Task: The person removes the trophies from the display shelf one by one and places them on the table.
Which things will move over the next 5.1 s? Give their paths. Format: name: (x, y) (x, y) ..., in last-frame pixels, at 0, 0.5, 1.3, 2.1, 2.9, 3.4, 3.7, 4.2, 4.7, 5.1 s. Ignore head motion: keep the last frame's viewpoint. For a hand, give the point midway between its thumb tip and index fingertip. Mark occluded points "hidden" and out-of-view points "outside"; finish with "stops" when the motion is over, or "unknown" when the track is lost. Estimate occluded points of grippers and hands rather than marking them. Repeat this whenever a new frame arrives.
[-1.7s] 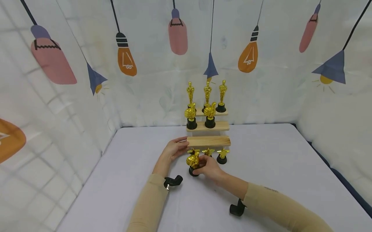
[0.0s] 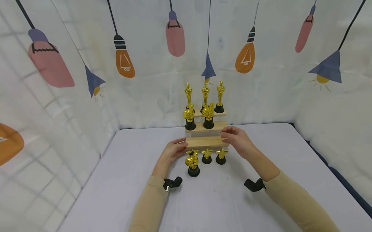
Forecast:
gold thumbs-up trophy: (208, 116) (208, 116) (208, 116) (207, 117) (207, 117) (209, 119) (210, 120) (210, 124) (211, 129) (211, 133)
right hand: (216, 133) (216, 123) (208, 118) (203, 120) (203, 121) (205, 122) (205, 124) (205, 129) (206, 134) (206, 139)

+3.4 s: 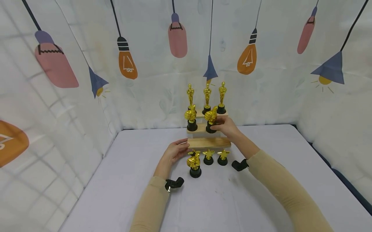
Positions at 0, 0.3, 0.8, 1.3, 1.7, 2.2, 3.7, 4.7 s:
gold thumbs-up trophy: (211, 120) (212, 121) (211, 125) (213, 130) (212, 134) (215, 141) (210, 159) (209, 164)
right hand: (207, 123) (207, 125) (207, 130) (208, 135) (208, 140) (209, 146) (206, 164) (205, 170)

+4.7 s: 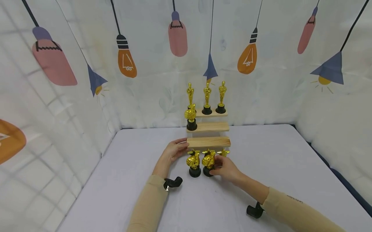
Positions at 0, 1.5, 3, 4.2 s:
right hand: (205, 170) (217, 166) (204, 126) (191, 121)

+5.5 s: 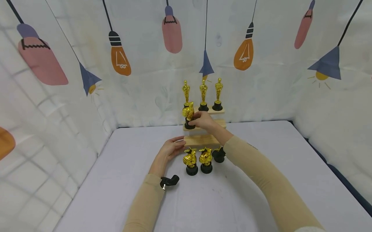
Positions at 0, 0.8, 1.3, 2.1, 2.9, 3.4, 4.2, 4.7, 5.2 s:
gold thumbs-up trophy: (189, 115) (194, 116) (198, 117) (209, 121) (218, 130) (225, 135) (228, 152) (225, 158) (224, 161)
right hand: (185, 119) (190, 120) (194, 121) (204, 127) (214, 135) (220, 141) (223, 157) (222, 164) (220, 167)

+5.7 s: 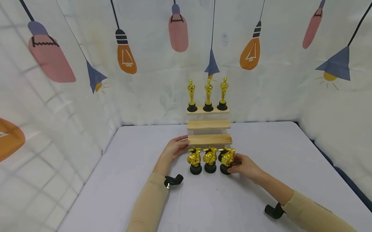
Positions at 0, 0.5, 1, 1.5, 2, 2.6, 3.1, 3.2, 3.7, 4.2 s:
right hand: (224, 167) (230, 160) (232, 126) (226, 109) (222, 103) (218, 101) (217, 102) (217, 102) (218, 101) (220, 102)

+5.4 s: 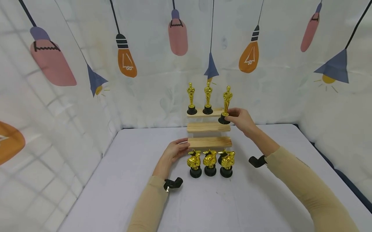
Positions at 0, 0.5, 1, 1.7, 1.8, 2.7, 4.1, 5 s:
gold Oscar-style statuette: (227, 105) (227, 111) (224, 117) (222, 124) (222, 124) (218, 136) (206, 161) (199, 171)
right hand: (222, 115) (222, 122) (220, 128) (216, 135) (216, 136) (212, 147) (201, 172) (194, 181)

